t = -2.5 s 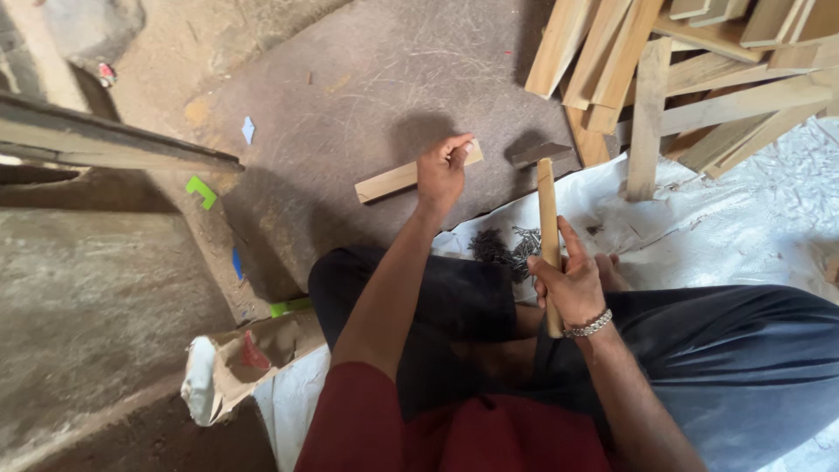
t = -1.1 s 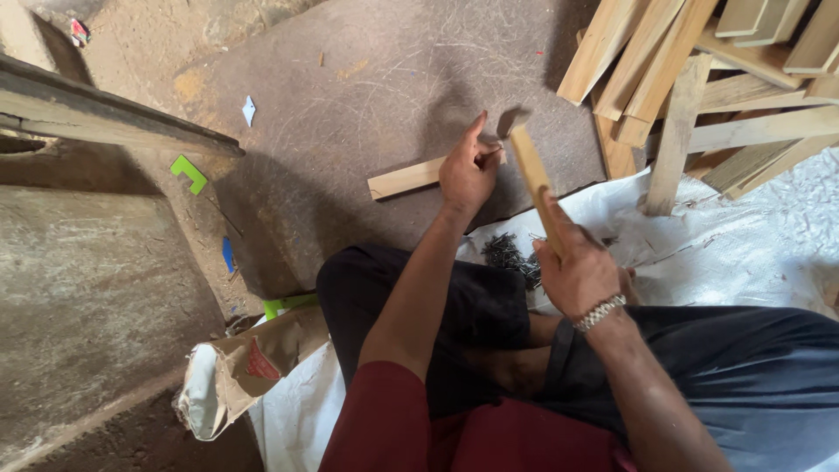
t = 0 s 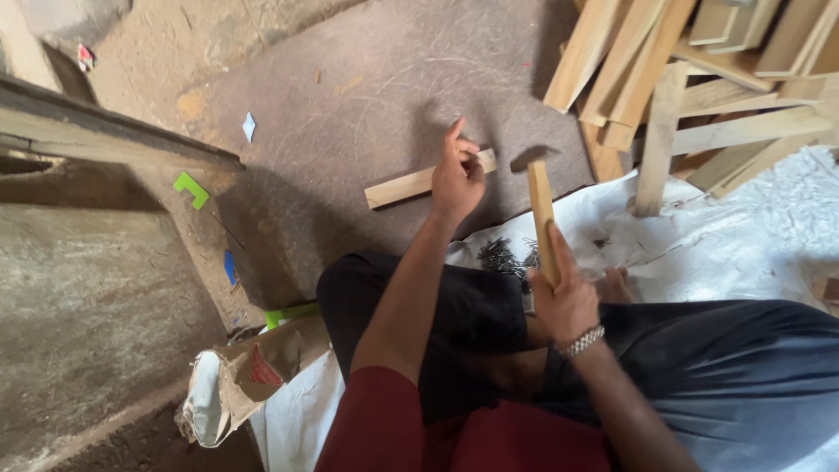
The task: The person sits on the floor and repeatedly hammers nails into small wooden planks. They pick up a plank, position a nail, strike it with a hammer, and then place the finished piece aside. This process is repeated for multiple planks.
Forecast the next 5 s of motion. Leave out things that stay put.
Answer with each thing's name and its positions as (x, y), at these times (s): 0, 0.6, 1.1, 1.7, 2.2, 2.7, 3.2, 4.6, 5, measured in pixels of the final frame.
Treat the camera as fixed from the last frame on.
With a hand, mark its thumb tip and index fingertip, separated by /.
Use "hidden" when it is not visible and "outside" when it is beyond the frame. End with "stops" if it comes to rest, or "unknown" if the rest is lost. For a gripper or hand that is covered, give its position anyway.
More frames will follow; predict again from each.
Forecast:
wooden-handled hammer: (543, 216) (532, 227) (570, 224) (544, 275) (541, 239) (557, 244) (538, 222) (566, 249) (562, 247)
pale wooden plank: (429, 180) (541, 119) outside outside hidden hidden hidden hidden hidden
tan wooden plank with grey end: (659, 139) (659, 139) (659, 139) (659, 144) (525, 172) (446, 176) (430, 190) (436, 181) (434, 180)
left hand: (477, 164)/(460, 123) (526, 133)/(523, 107) outside (662, 142)/(678, 137) (527, 187)/(519, 172) (455, 188)/(450, 170) (529, 297)/(526, 280) (485, 151)/(488, 143) (488, 154)/(490, 143)
right hand: (529, 268)/(558, 220) (516, 263)/(539, 229) (529, 278)/(544, 237) (532, 277)/(548, 236) (524, 275)/(544, 236) (535, 286)/(569, 240) (523, 262)/(547, 211) (555, 287)/(573, 246) (547, 288)/(572, 247)

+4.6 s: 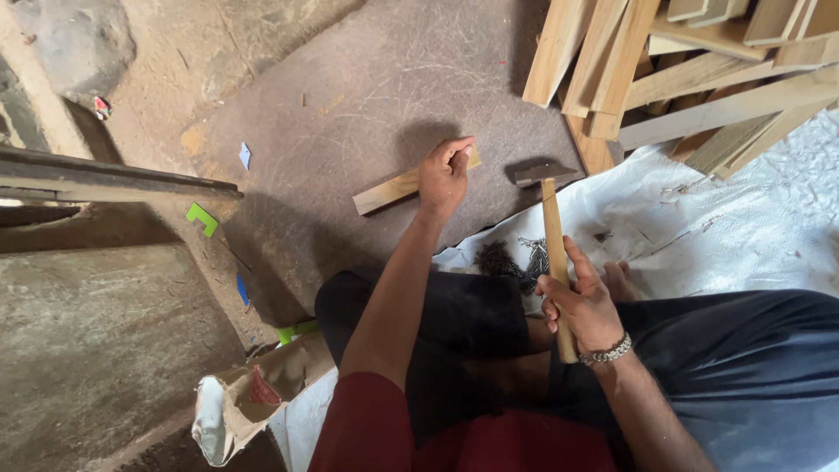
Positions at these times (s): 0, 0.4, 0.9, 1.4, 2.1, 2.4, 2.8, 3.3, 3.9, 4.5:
wooden-handled hammer: (554, 243) (551, 241) (507, 188) (502, 195) (526, 198) (549, 244) (556, 252) (562, 231) (529, 200) (560, 252)
tan wooden plank with grey end: (414, 182) (411, 181) (402, 185) (399, 185) (397, 185) (403, 193) (463, 158) (426, 220) stops
left hand: (468, 149)/(470, 140) (470, 151)/(472, 140) (473, 159)/(449, 119) (470, 162)/(444, 119) (461, 164)/(434, 120) (466, 167)/(461, 144) (408, 130)/(389, 121) (494, 251)/(485, 244) (533, 281)/(539, 272) (503, 244)/(510, 228)
right hand: (543, 283)/(563, 239) (536, 283)/(562, 240) (504, 245)/(515, 192) (508, 250)/(513, 196) (520, 254)/(534, 203) (533, 287)/(562, 237) (539, 290)/(567, 242) (540, 280)/(569, 231) (523, 255)/(539, 201) (547, 290)/(572, 243)

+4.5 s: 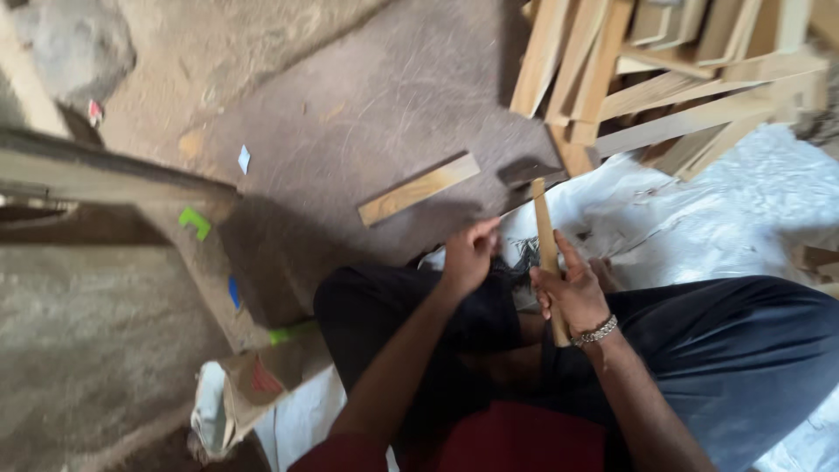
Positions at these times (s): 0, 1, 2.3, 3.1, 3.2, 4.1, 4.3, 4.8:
wooden-handled hammer: (545, 240) (543, 232) (508, 180) (530, 242) (527, 238) (510, 219) (514, 203) (507, 200)
tan wooden plank with grey end: (419, 189) (420, 165) (401, 180) (426, 176) (431, 173) outside stops
greyish wooden plank with yellow end: (688, 122) (688, 122) (688, 122) (688, 122) (688, 122) (688, 122) (720, 94) (778, 91)
left hand: (492, 237)/(499, 221) (466, 153)/(471, 145) (468, 163)/(447, 125) (453, 163)/(444, 134) (431, 177)/(429, 151) (812, 189)/(812, 148) (680, 137)/(671, 104) (706, 143)/(709, 118)
right hand: (534, 275)/(556, 233) (529, 267)/(552, 227) (506, 233)/(516, 183) (517, 273)/(538, 237) (515, 266)/(539, 229) (489, 273)/(497, 243) (490, 270)/(495, 243) (495, 260)/(493, 245)

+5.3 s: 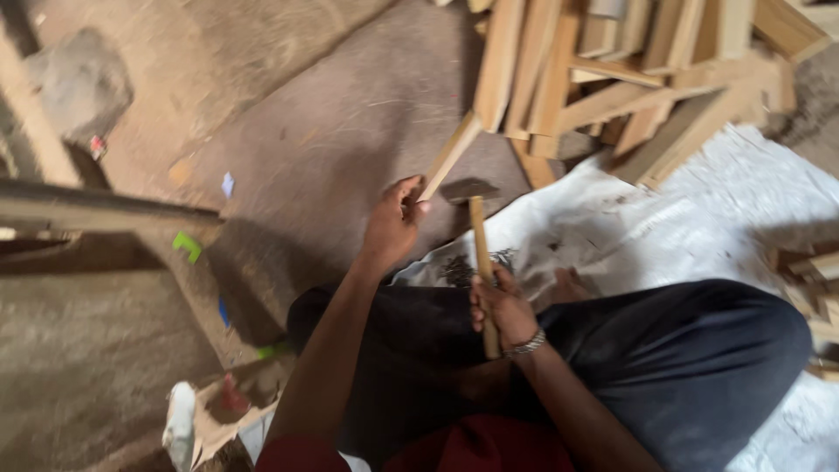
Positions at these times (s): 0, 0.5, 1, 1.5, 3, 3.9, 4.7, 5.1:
wooden-handled hammer: (482, 256) (488, 238) (473, 237) (482, 237) (491, 257) (492, 255) (442, 204) (442, 206)
greyish wooden plank with yellow end: (447, 159) (366, 210) (366, 210) (366, 210) (366, 210) (357, 209) (349, 209) (346, 209)
left hand: (424, 206)/(421, 181) (441, 266)/(440, 258) (487, 301)/(488, 299) (488, 285)/(486, 295) (424, 201)/(424, 196) (419, 178)/(418, 172) (424, 185)/(398, 152) (426, 186)/(394, 151)
right hand: (475, 278)/(476, 268) (474, 281)/(505, 244) (463, 275)/(486, 235) (476, 269)/(491, 238) (483, 280)/(484, 261) (489, 278)/(498, 246) (447, 252)/(450, 207) (445, 250)/(445, 206)

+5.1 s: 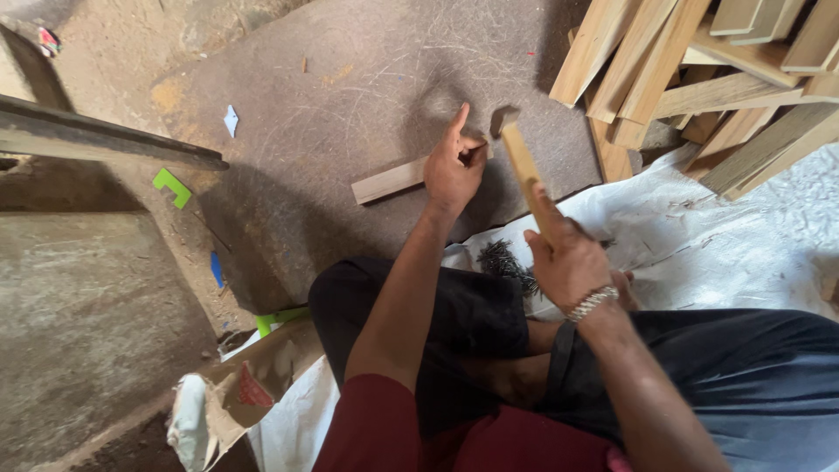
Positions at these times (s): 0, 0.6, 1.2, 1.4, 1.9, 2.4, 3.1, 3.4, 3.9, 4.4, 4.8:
wooden-handled hammer: (530, 181) (533, 195) (577, 249) (571, 251) (536, 201) (530, 202) (559, 250) (558, 247) (556, 243) (537, 202) (540, 196)
greyish wooden plank with yellow end: (418, 172) (422, 173) (524, 146) (480, 179) (453, 198) (453, 198) (453, 198) (453, 190) (451, 183) (424, 187) (417, 186)
left hand: (486, 151)/(461, 105) (480, 156)/(460, 109) (457, 117)/(429, 98) (419, 165)/(394, 158) (527, 292)/(533, 276) (542, 285)/(549, 278) (477, 162)/(476, 154) (485, 149)/(483, 141) (492, 153)/(491, 144) (488, 159)/(474, 127) (485, 161)/(468, 123)
right hand: (524, 233)/(536, 182) (528, 245)/(547, 196) (559, 283)/(587, 240) (554, 281)/(587, 235) (523, 249)/(548, 221) (526, 258)/(548, 204) (554, 279)/(565, 240) (548, 278)/(563, 238) (546, 277)/(563, 237) (527, 257)/(553, 208) (530, 254)/(558, 207)

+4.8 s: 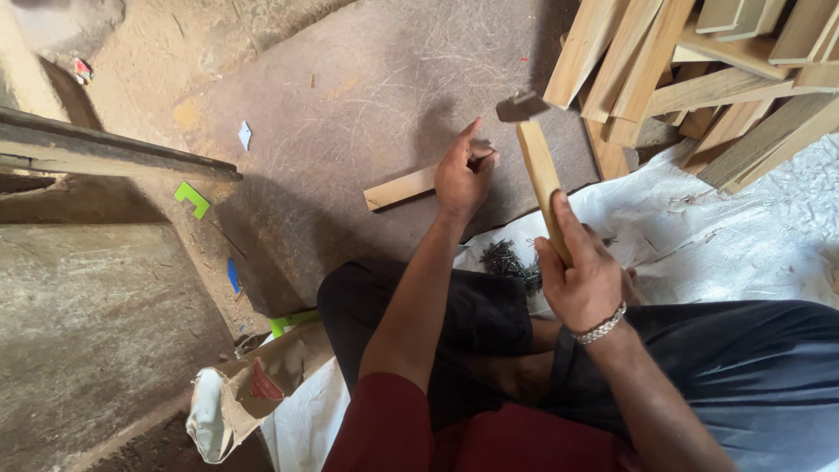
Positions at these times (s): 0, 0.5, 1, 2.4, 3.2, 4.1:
wooden-handled hammer: (545, 186) (578, 176) (563, 228) (546, 213) (543, 251) (521, 219)
greyish wooden plank with yellow end: (427, 181) (431, 180) (436, 183) outside hidden hidden
light wooden plank with dark grain: (758, 142) (758, 142) (758, 142) (813, 116) (498, 173) (423, 201)
left hand: (495, 157)/(476, 120) (484, 162)/(460, 116) (489, 164)/(472, 122) (751, 180)/(732, 138) (444, 202)/(442, 193) (514, 294)/(515, 278)
right hand: (538, 243)/(563, 196) (555, 241)/(598, 207) (543, 275)/(580, 237) (520, 276)/(530, 238) (530, 280)/(552, 241) (514, 271)/(534, 217)

